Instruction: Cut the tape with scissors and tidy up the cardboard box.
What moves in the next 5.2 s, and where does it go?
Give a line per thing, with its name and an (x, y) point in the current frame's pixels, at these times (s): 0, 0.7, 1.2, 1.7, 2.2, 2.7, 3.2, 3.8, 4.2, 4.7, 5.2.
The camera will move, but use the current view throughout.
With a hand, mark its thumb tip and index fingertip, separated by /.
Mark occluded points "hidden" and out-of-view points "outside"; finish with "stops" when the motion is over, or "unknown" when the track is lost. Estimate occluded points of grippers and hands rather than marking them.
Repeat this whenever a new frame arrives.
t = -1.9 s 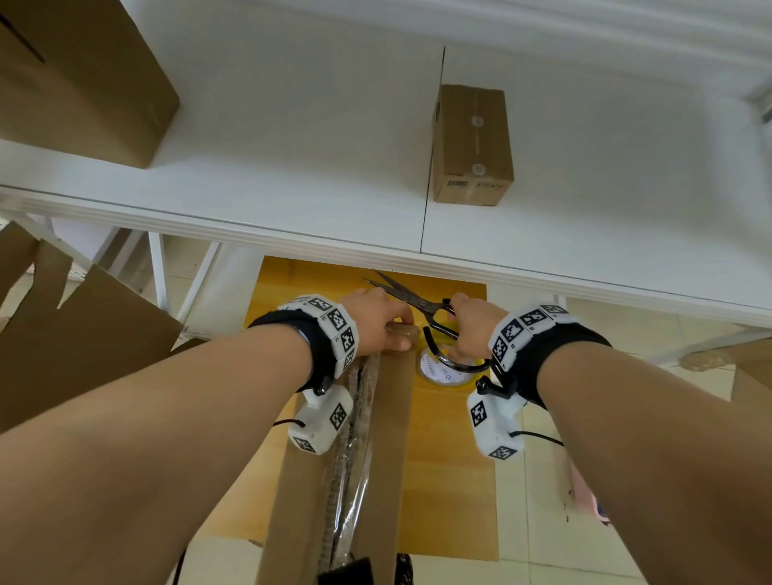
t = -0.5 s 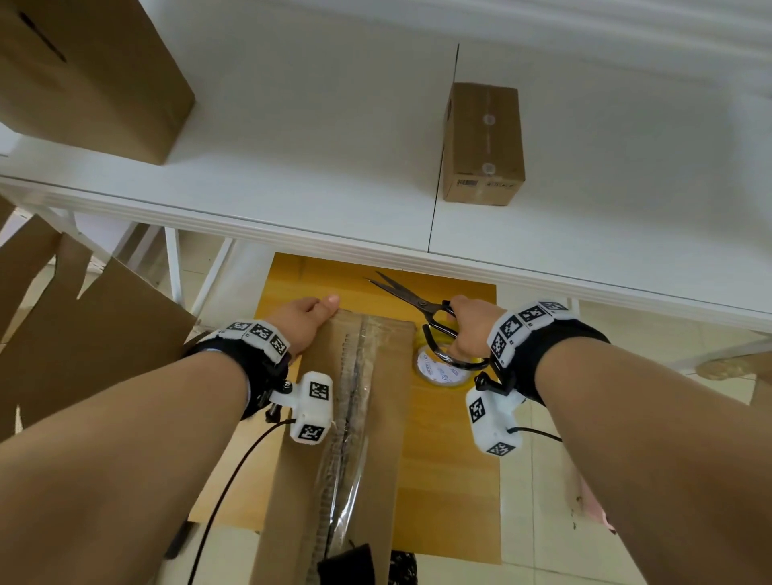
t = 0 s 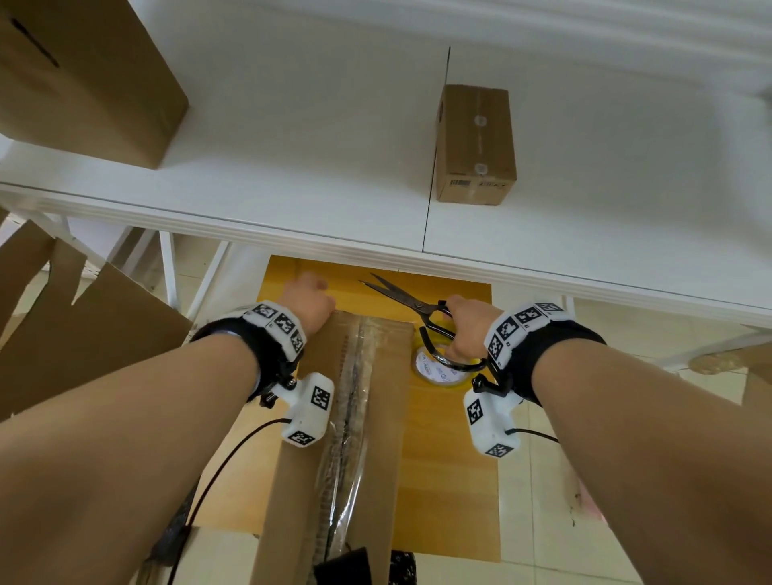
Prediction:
black-handled scissors: (426, 311) (435, 306) (444, 313) (464, 312) (465, 311) (449, 318) (472, 375) (479, 408) (474, 393) (478, 385) (480, 382)
yellowish tape roll: (439, 364) (439, 364) (459, 356) (474, 350) (468, 342) (409, 296) (429, 306) (438, 313) (444, 315) (443, 312) (439, 307)
left hand: (330, 298)/(329, 289) (417, 326)/(412, 330) (421, 330)/(410, 334) (426, 327)/(443, 314) (459, 334)/(454, 336) (394, 297)/(382, 299) (409, 306)/(401, 311) (418, 314)/(413, 313) (419, 314)/(416, 312) (418, 311)/(417, 310) (418, 307)/(409, 305)
right hand: (441, 350)/(451, 317) (448, 361)/(458, 319) (447, 343)/(463, 327) (468, 352)/(482, 328) (469, 351)/(480, 330) (424, 334)/(446, 340) (448, 395)/(470, 405) (474, 428)/(471, 441) (473, 405)/(461, 425) (467, 395)/(473, 413) (463, 385)/(477, 414)

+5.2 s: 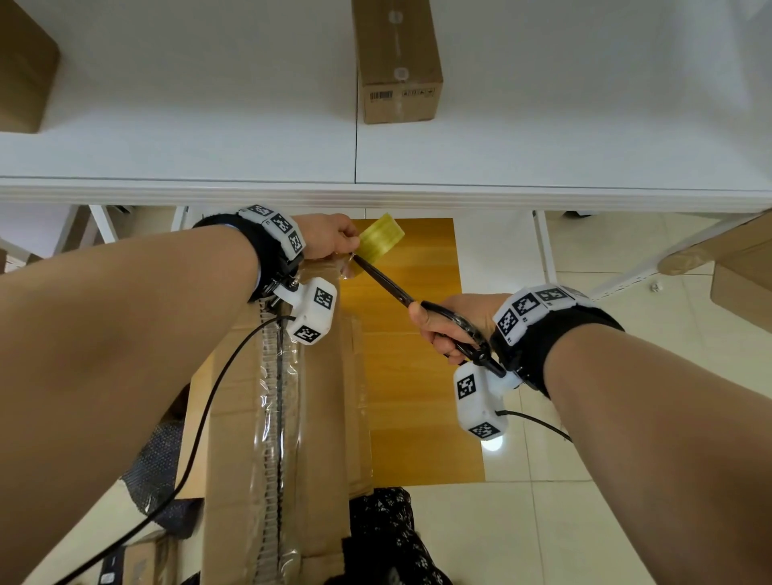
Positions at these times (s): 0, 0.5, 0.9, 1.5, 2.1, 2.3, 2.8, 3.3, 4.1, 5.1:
black-handled scissors: (422, 308) (441, 262) (415, 214) (440, 194) (440, 215) (436, 216) (426, 218) stops
yellowish tape roll: (379, 239) (386, 239) (392, 239) (408, 240) (420, 263) (416, 264) stops
left hand: (357, 243)/(351, 244) (369, 240)/(368, 244) (385, 239)/(379, 240) (380, 239)/(392, 238) (360, 265)/(372, 259) (349, 263)/(363, 244) (355, 275)/(359, 273) (354, 274)/(373, 263) (349, 282)/(333, 281) (360, 263)/(365, 258)
right hand: (398, 311)/(429, 342) (414, 292)/(441, 289) (418, 247)/(429, 237) (414, 236)/(428, 223) (438, 252)/(437, 248) (434, 254)/(435, 250) stops

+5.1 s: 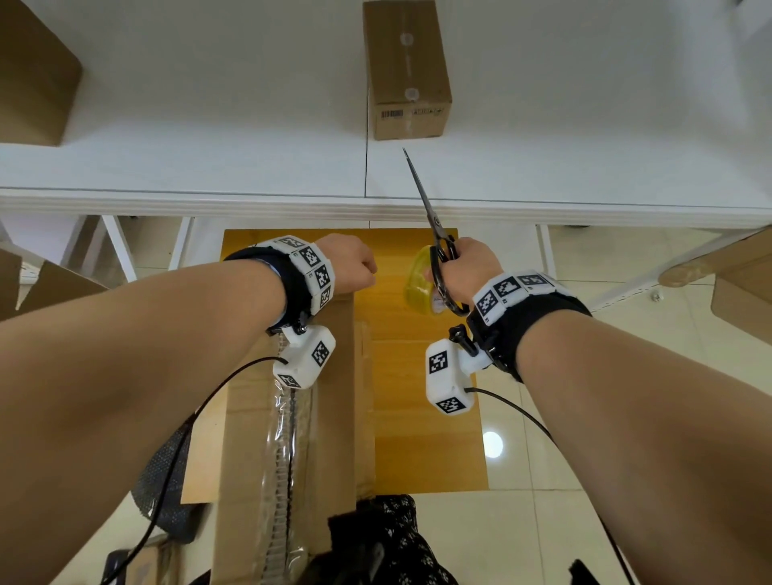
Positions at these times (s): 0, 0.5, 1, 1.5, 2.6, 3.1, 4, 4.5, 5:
black-handled scissors: (438, 233) (433, 230) (418, 222) (386, 236) (353, 232) (359, 239) (358, 242) (357, 244) (371, 244)
yellowish tape roll: (421, 280) (418, 277) (405, 268) (377, 283) hidden hidden (369, 303) (357, 295) (368, 282)
long taped cardboard box: (292, 434) (292, 434) (266, 419) (241, 415) (250, 373) (260, 373) (263, 387) (264, 393) (294, 336)
left hand: (370, 276)/(374, 270) (353, 281)/(339, 289) (309, 265)/(293, 271) (281, 259)/(266, 273) (231, 242)/(241, 239) (225, 242)/(236, 233) unknown
right hand: (437, 269)/(440, 266) (433, 267)/(436, 262) (419, 261)/(419, 259) (387, 273)/(388, 270) (373, 258)/(372, 256) (376, 267)/(375, 272) (374, 266)/(376, 275) (375, 272)/(375, 274) (390, 270)/(390, 271)

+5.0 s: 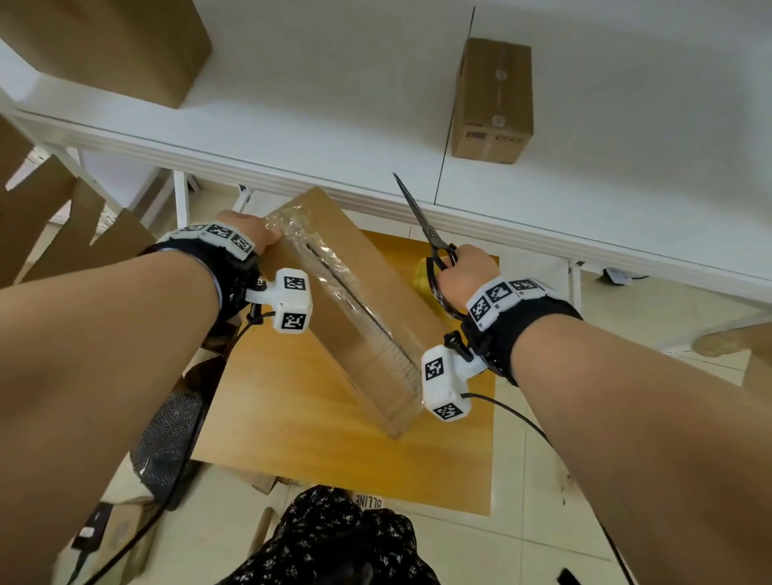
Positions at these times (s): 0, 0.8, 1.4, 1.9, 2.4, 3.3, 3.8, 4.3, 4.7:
black-handled scissors: (435, 245) (432, 304) (447, 352) (431, 406) (419, 371) (439, 430) (464, 499) outside outside
yellowish tape roll: (425, 279) (416, 341) (433, 390) (408, 392) (381, 395) (402, 450) (381, 468) (340, 565) (339, 577)
long taped cardboard box: (352, 311) (342, 366) (306, 533) outside outside outside outside stops
left hand: (279, 228)/(259, 235) (315, 255)/(323, 272) (286, 326)/(303, 331) (298, 440)/(316, 415) (258, 390)/(272, 388) (289, 427)/(298, 437) (297, 433)/(308, 443) (278, 567)/(287, 558) outside
right hand: (448, 272)/(447, 273) (426, 334)/(425, 333) (447, 377)/(444, 375) (420, 409)/(418, 425) (398, 393)/(403, 386) (421, 443)/(416, 448) (419, 485)/(414, 476) (358, 565)/outside (359, 560)/(372, 546)

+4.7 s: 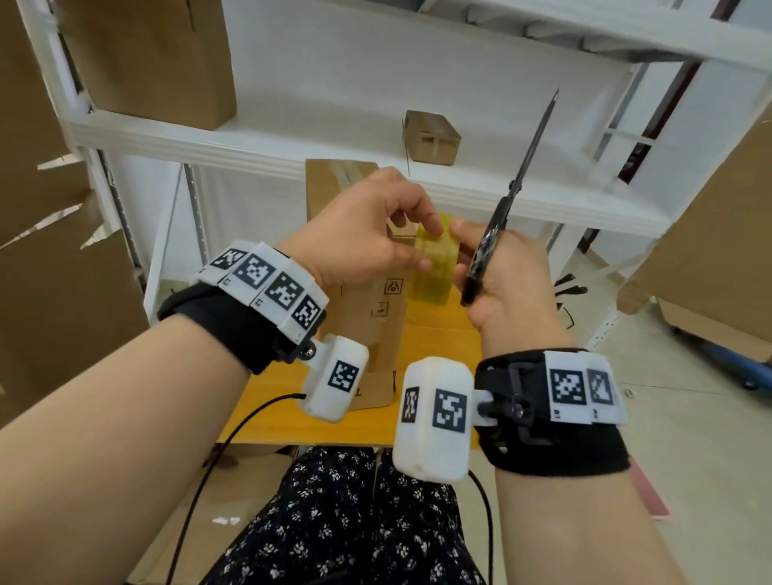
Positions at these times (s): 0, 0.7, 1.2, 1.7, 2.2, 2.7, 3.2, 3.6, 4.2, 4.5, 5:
black-handled scissors: (509, 199) (491, 149) (484, 141) (487, 145) (474, 163) (469, 171) (474, 159) (474, 158) (451, 191) (458, 191) (490, 223)
yellowish tape roll: (434, 259) (421, 234) (424, 232) (425, 231) (419, 246) (430, 244) (431, 231) (428, 246) (433, 268) (441, 270) (457, 296)
left hand: (434, 265)/(439, 231) (411, 153)/(415, 164) (421, 184)/(422, 183) (421, 171)/(419, 184) (422, 182)/(423, 196) (434, 195)/(427, 193) (409, 170)/(410, 174) (412, 189)/(419, 184) (408, 219)/(429, 199) (407, 219)/(440, 221) (451, 246)/(459, 245)
right hand: (449, 227)/(455, 227) (431, 203)/(454, 193) (427, 211)/(451, 187) (432, 212)/(451, 191) (424, 208)/(439, 206) (435, 215)/(445, 201) (441, 211)/(453, 196) (440, 203)/(462, 199) (450, 240)/(459, 220) (460, 244)/(464, 223) (471, 280)/(479, 264)

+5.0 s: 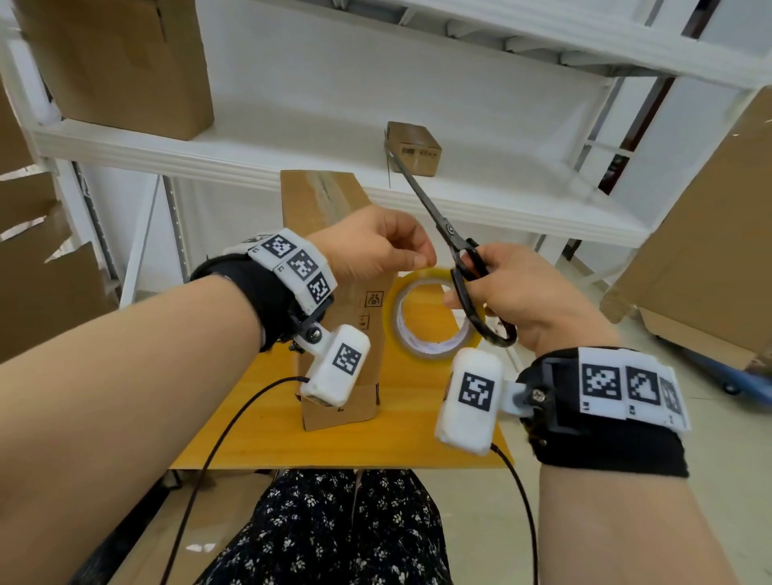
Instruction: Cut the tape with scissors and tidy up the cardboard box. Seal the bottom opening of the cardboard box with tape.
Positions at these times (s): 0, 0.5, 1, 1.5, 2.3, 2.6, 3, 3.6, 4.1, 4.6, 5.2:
black-handled scissors: (456, 241) (452, 379) (441, 391) (432, 390) (419, 403) stops
yellowish tape roll: (431, 314) (392, 386) (382, 397) (378, 398) (334, 361) (307, 339) (302, 348) (265, 176) (290, 179) (321, 203) (367, 217)
long taped cardboard box: (340, 302) (340, 302) (340, 302) (340, 302) (329, 264) (306, 255) (284, 294) stops
left hand: (423, 261)/(431, 261) (406, 347)/(409, 347) (398, 363)/(402, 365) (395, 362)/(398, 364) (355, 308)/(355, 319) (324, 289)/(324, 298) (328, 303)/(330, 309) (220, 145)/(233, 152) (243, 170)/(242, 172) (221, 201)/(219, 200) (230, 221)/(228, 225)
right hand: (444, 297)/(453, 279) (451, 405)/(462, 407) (441, 407)/(445, 405) (440, 401)/(433, 409) (366, 314)/(389, 297) (347, 302)/(359, 316) (379, 285)/(386, 284) (261, 223)/(272, 173) (288, 201)/(299, 169) (326, 207)/(322, 177) (359, 209)/(341, 171)

